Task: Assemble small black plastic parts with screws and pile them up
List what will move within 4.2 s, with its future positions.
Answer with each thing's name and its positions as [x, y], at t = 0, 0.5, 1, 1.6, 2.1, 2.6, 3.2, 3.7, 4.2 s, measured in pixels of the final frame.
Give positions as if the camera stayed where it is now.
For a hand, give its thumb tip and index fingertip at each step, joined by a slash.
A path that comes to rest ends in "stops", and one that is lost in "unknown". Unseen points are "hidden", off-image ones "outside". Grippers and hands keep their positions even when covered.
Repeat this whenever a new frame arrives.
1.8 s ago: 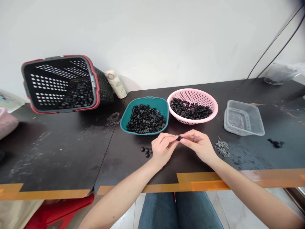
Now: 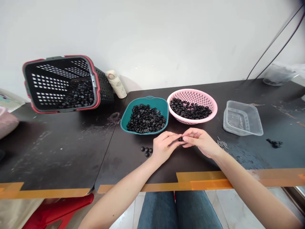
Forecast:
small round black plastic part: [181, 139] [180, 140] [179, 139] [179, 137] [179, 140] hidden hidden [149, 155] [149, 155]
left hand: [181, 143]/[182, 136] [181, 143]/[182, 137] [180, 143]/[182, 137] [181, 142]/[184, 134] [181, 145]/[186, 136] [180, 146]/[178, 143] [145, 150]/[147, 146] [150, 131]/[148, 131] [146, 123]/[146, 120]
right hand: [184, 139]/[183, 138] [184, 139]/[187, 136] [182, 139]/[193, 140] [184, 138]/[188, 137] [181, 145]/[191, 142] [182, 138]/[181, 137] [176, 145]/[176, 147] [176, 145]/[177, 146] [217, 130]/[215, 128]

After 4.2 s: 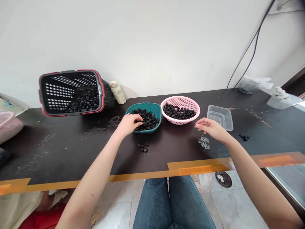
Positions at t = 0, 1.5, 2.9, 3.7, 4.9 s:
left hand: [143, 123]/[143, 121] [141, 119]/[141, 121] [166, 132]/[166, 136] [166, 133]/[168, 134] [167, 139]/[168, 135]
right hand: [197, 126]/[196, 126] [170, 135]/[170, 133] [170, 136]/[172, 138] [169, 134]/[169, 134] [168, 134]/[167, 132]

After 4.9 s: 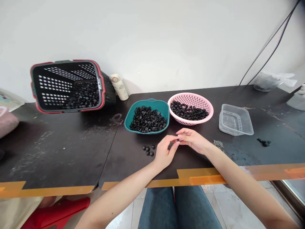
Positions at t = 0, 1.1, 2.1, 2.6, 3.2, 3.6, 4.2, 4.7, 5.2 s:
right hand: [179, 137]/[177, 134] [181, 133]/[180, 132] [180, 133]/[179, 134] [180, 134]/[178, 131] [180, 134]/[179, 132] [180, 134]/[176, 133] [178, 138]/[175, 138] [179, 138]/[177, 135] [180, 140]/[182, 136]

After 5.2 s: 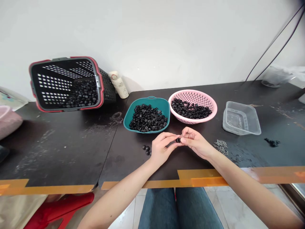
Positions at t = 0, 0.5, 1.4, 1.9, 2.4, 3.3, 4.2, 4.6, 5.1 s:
small round black plastic part: [178, 140] [179, 142] [179, 144] [178, 141] [170, 147] [138, 151] stops
left hand: [179, 144]/[180, 137] [181, 146]/[182, 140] [180, 147]/[181, 141] [179, 145]/[180, 137] [171, 151]/[173, 148] [149, 128]/[147, 127] [187, 145]/[185, 145] [189, 148]/[187, 147] [189, 148]/[187, 147]
right hand: [181, 140]/[184, 136] [183, 144]/[188, 138] [181, 146]/[178, 149] [180, 142]/[177, 144] [178, 141]/[176, 144] [205, 136]/[198, 137] [218, 141]/[219, 143] [220, 139]/[224, 141] [222, 141]/[223, 143]

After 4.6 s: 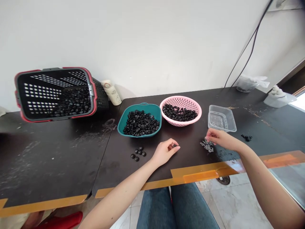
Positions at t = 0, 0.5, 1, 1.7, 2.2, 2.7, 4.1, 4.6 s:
small round black plastic part: [174, 146] [174, 146] [175, 146] [171, 141] [171, 142] [172, 139] [168, 136] [170, 135]
small metal screw: hidden hidden [211, 139] [173, 140] [173, 141] [174, 138] hidden hidden
left hand: [180, 148]/[178, 148] [180, 148]/[178, 148] [180, 149]/[178, 147] [177, 145]/[172, 144] [177, 145]/[172, 145] [175, 142]/[176, 138] [167, 135]/[172, 135] [171, 138]/[169, 136]
right hand: [206, 138]/[209, 140] [207, 139]/[209, 141] [212, 139]/[212, 140] [175, 141]/[182, 142] [176, 142]/[184, 144] [177, 140]/[178, 140] [173, 140]/[172, 135] [176, 133]/[172, 131]

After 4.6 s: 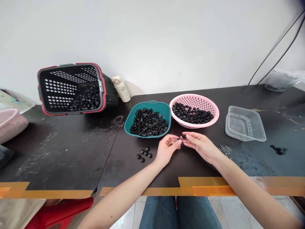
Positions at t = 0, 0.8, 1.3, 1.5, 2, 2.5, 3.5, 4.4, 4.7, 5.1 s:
right hand: [187, 136]/[183, 134] [184, 141]/[180, 137] [184, 140]/[181, 136] [183, 141]/[181, 137] [183, 141]/[181, 138] [183, 141]/[181, 138] [183, 141]/[179, 139] [184, 141]/[181, 140] [183, 145]/[179, 143] [182, 144]/[180, 139]

